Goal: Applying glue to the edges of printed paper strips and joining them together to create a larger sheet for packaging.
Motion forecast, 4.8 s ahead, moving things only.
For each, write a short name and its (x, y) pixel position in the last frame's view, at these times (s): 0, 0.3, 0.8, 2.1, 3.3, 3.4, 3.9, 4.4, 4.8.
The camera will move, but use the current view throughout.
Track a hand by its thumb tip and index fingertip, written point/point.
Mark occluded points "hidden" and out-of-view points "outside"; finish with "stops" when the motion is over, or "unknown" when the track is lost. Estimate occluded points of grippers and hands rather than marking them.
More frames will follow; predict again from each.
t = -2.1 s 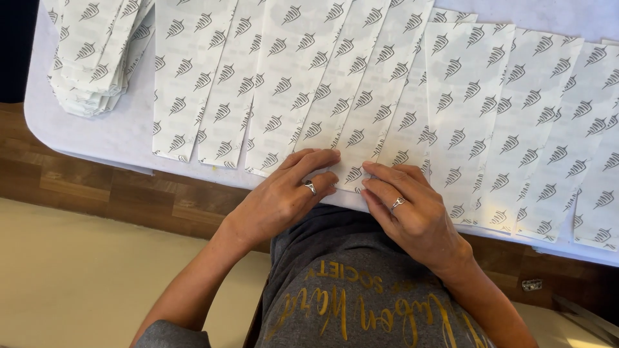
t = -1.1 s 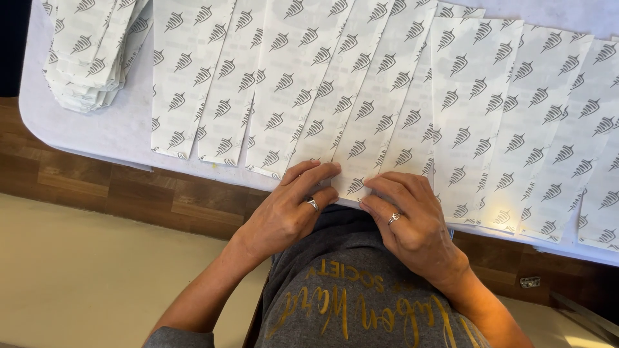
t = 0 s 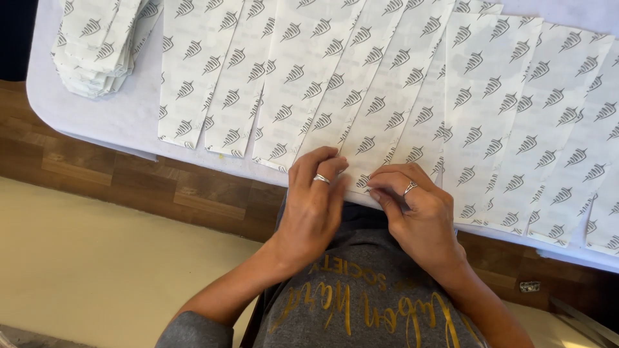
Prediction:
white leaf-printed paper strip: (358, 71) (358, 71) (358, 71) (353, 81) (351, 90) (352, 87) (351, 87) (349, 86) (341, 83)
left hand: (352, 181)/(345, 168) (344, 175)/(343, 168) (314, 177)/(314, 166) (289, 168)/(289, 163) (288, 172)/(286, 168) (285, 170)/(285, 168) (289, 168)/(285, 162) (258, 169)/(269, 164) (237, 171)/(231, 155)
right hand: (371, 187)/(370, 187) (366, 185)/(370, 185) (365, 183)/(359, 179) (317, 174)/(317, 176) (307, 173)/(310, 174) (313, 175)/(314, 177) (318, 177)/(318, 171) (321, 180)/(316, 172) (252, 175)/(258, 166)

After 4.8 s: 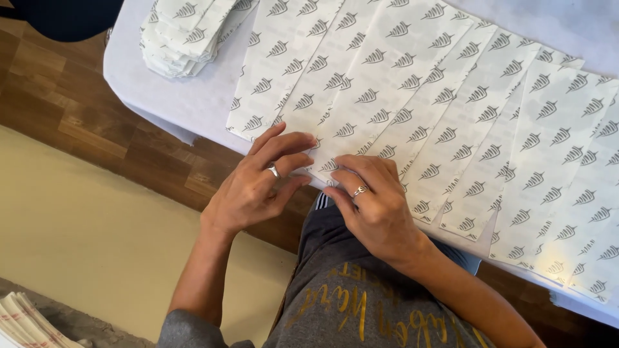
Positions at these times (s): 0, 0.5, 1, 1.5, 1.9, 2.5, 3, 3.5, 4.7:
white leaf-printed paper strip: (380, 83) (367, 85) (367, 86) (369, 84) (367, 86) (360, 75) stops
left hand: (312, 175)/(313, 160) (314, 173)/(309, 170) (317, 167)/(307, 166) (309, 163)/(309, 152) (321, 161)/(312, 145) (269, 145)/(271, 130) (266, 143)/(266, 143) (273, 141)/(266, 141) (270, 132)/(251, 109)
right hand: (325, 182)/(335, 174) (334, 181)/(337, 184) (335, 171)/(340, 181) (335, 170)/(338, 171) (336, 172)/(337, 172) (286, 154)/(294, 145) (288, 151)/(292, 153) (292, 148)/(298, 156) (300, 147)/(299, 143)

